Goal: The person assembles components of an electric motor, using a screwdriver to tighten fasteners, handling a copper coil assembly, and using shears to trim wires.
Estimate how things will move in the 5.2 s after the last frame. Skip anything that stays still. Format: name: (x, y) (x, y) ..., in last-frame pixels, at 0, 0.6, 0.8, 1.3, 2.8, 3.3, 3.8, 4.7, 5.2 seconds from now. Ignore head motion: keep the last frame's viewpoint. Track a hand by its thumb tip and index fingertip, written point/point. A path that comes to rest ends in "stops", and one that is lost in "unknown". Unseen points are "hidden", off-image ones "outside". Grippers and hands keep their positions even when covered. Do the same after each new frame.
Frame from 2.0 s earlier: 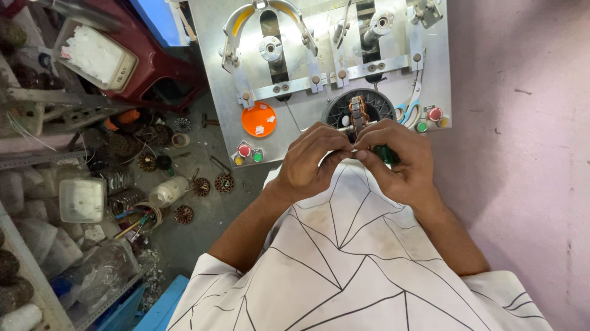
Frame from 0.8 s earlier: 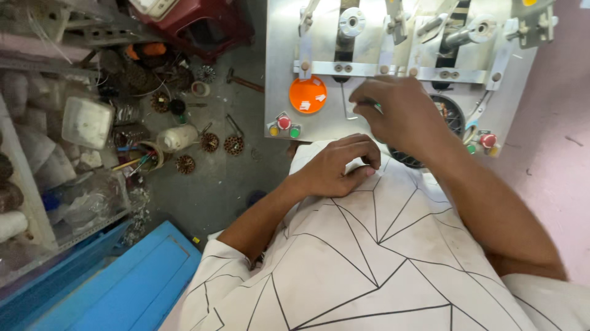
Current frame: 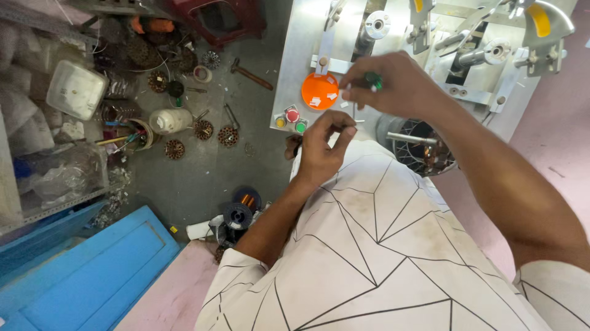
green-handled screwdriver: (372, 82) (483, 147) (494, 165) (469, 175) (470, 151) (465, 153) (508, 168) (509, 162) (513, 133)
copper-wound stator on shaft: (433, 147) (433, 147) (433, 143) (426, 151) (428, 149) (426, 143) (431, 137) (436, 139) (444, 139)
small white insulation paper piece: hidden (457, 134) (464, 143) (447, 147) (435, 156) hidden hidden hidden hidden
left hand: (353, 128)/(350, 123) (447, 132)/(454, 120) (450, 142)/(455, 118) (425, 147)/(449, 129) (421, 160)/(449, 123) (421, 161)/(447, 112) (425, 165)/(459, 106) (434, 140)/(454, 125) (441, 142)/(461, 115)
right hand: (351, 96)/(349, 88) (461, 131)/(469, 130) (470, 144)/(478, 143) (447, 152)/(457, 149) (436, 154)/(445, 149) (440, 150)/(457, 135) (489, 159)/(547, 166) (481, 151)/(530, 163) (481, 140)/(539, 128)

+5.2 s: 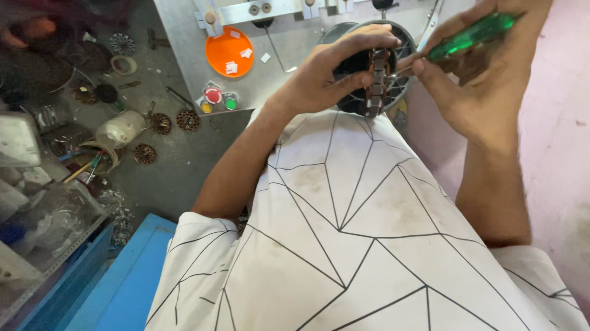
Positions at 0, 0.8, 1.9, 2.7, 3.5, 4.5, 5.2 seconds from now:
green-handled screwdriver: (456, 43) (521, 67) (432, 117) (421, 125) (417, 107) (434, 77) (462, 89)
copper-wound stator on shaft: (377, 78) (391, 79) (391, 79) (381, 87) (379, 85) (378, 85) (373, 86)
small white insulation paper piece: (265, 58) hidden (392, 99) (394, 90) (394, 90) hidden hidden
left hand: (375, 83)/(390, 39) (289, 67)/(283, 63) (392, 107)/(394, 92) (377, 102)/(392, 62) (377, 94)/(393, 50) (370, 104)/(390, 42) (380, 125)/(391, 32)
right hand: (422, 64)/(486, 28) (503, 56)/(517, 24) (411, 102)/(415, 96) (393, 96)/(404, 91) (391, 96)/(397, 88) (388, 91)/(396, 80) (444, 94)/(508, 76)

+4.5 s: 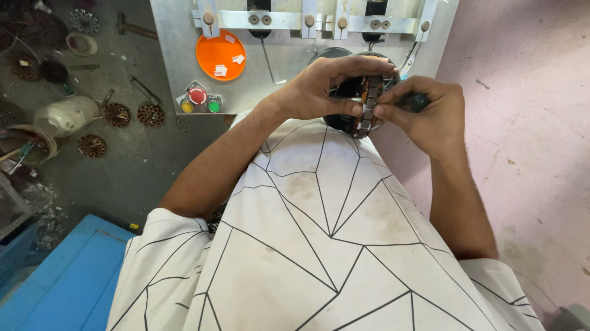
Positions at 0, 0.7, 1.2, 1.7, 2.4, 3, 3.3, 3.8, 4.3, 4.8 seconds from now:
green-handled screwdriver: (417, 102) (440, 115) (403, 154) (416, 118) (446, 92) (508, 131) (470, 109) (467, 138) (419, 144) (417, 130)
small white insulation paper piece: hidden hidden hidden hidden hidden hidden (250, 64) (282, 60) (379, 128) (386, 112)
left hand: (361, 117)/(387, 65) (366, 138)/(390, 56) (360, 112)/(383, 78) (364, 111)/(386, 80) (362, 115)/(384, 85) (292, 67)/(289, 54) (251, 65)/(249, 60) (278, 65)/(276, 56) (369, 131)/(373, 119) (364, 110)/(372, 79)
right hand: (375, 108)/(384, 99) (426, 117)/(477, 110) (383, 134)/(416, 147) (396, 116)/(435, 129) (420, 88)/(471, 65) (457, 126)/(513, 125) (446, 111)/(501, 99) (463, 115)/(461, 100) (385, 131)/(394, 124) (394, 116)/(397, 117)

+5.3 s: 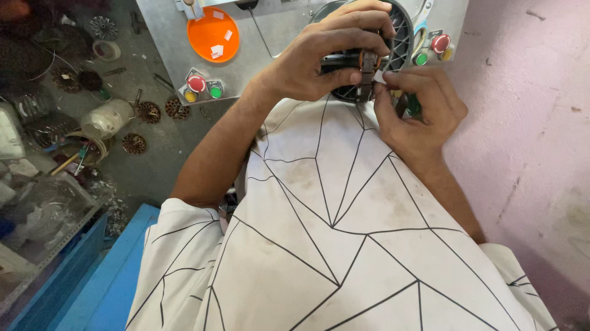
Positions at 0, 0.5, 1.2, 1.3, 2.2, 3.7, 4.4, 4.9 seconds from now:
green-handled screwdriver: (413, 105) (395, 103) (428, 66) (423, 69) (479, 60) (444, 37) (517, 69) (438, 99)
copper-wound stator on shaft: (367, 71) (369, 68) (369, 68) (368, 70) (365, 63) (366, 69) (404, 54) (404, 54)
left hand: (366, 89)/(380, 54) (363, 82)/(383, 49) (357, 93)/(381, 49) (354, 94)/(381, 45) (372, 97)/(377, 15) (362, 73)/(377, 45) (254, 46)/(245, 43) (366, 72)/(364, 63)
right hand: (382, 83)/(390, 79) (377, 78)/(385, 74) (384, 76)/(390, 65) (380, 79)/(386, 67) (491, 61)/(512, 55) (415, 55)/(474, 26) (469, 73)/(568, 28) (395, 104)/(403, 79)

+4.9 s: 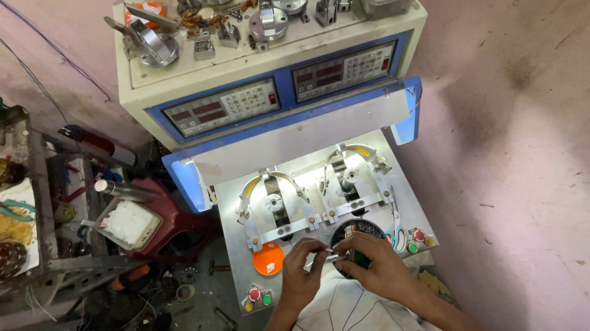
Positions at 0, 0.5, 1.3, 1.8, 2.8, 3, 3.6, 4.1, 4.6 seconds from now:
green-handled screwdriver: (360, 259) (364, 258) (378, 271) (375, 271) (362, 267) (365, 266) (371, 247) (373, 239) (387, 265)
copper-wound stator on shaft: (350, 241) (350, 241) (344, 259) (344, 254) (343, 254) (342, 256) (338, 254) (336, 252) (337, 245)
small white insulation paper piece: (330, 251) (343, 251) (355, 261) (351, 256) hidden hidden hidden hidden hidden
left hand: (323, 253)/(320, 248) (339, 253)/(336, 246) (343, 264)/(345, 239) (343, 262)/(347, 240) (340, 258)/(346, 243) (340, 259)/(345, 244) (337, 269)/(340, 233) (344, 280)/(338, 225) (344, 273)/(337, 225)
right hand: (340, 265)/(339, 251) (351, 257)/(351, 248) (358, 265)/(359, 257) (353, 261)/(357, 253) (350, 262)/(351, 255) (348, 261)/(351, 255) (353, 262)/(353, 254) (361, 252)/(365, 225) (370, 264)/(402, 255)

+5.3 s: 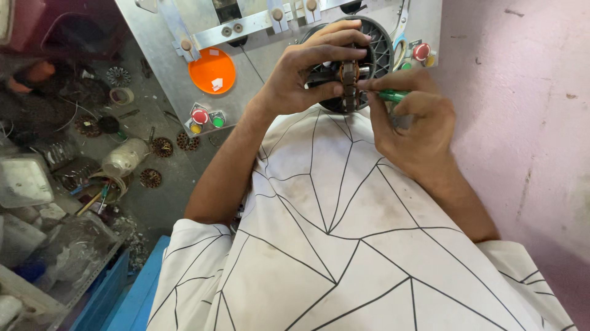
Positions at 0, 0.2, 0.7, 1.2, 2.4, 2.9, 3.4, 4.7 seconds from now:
green-handled screwdriver: (389, 96) (436, 92) (431, 52) (390, 84) (399, 83) hidden hidden (424, 102)
copper-wound stator on shaft: (349, 79) (352, 74) (347, 82) (366, 62) stops
left hand: (346, 94)/(361, 49) (346, 86)/(341, 10) (349, 92)/(338, 13) (296, 116)/(255, 68) (236, 49)/(231, 39) (261, 36)/(256, 23) (264, 37)/(260, 31) (366, 98)/(364, 83)
right hand: (369, 95)/(400, 104) (394, 84)/(457, 84) (395, 61)/(450, 22) (367, 86)/(402, 62) (373, 75)/(357, 50) unknown

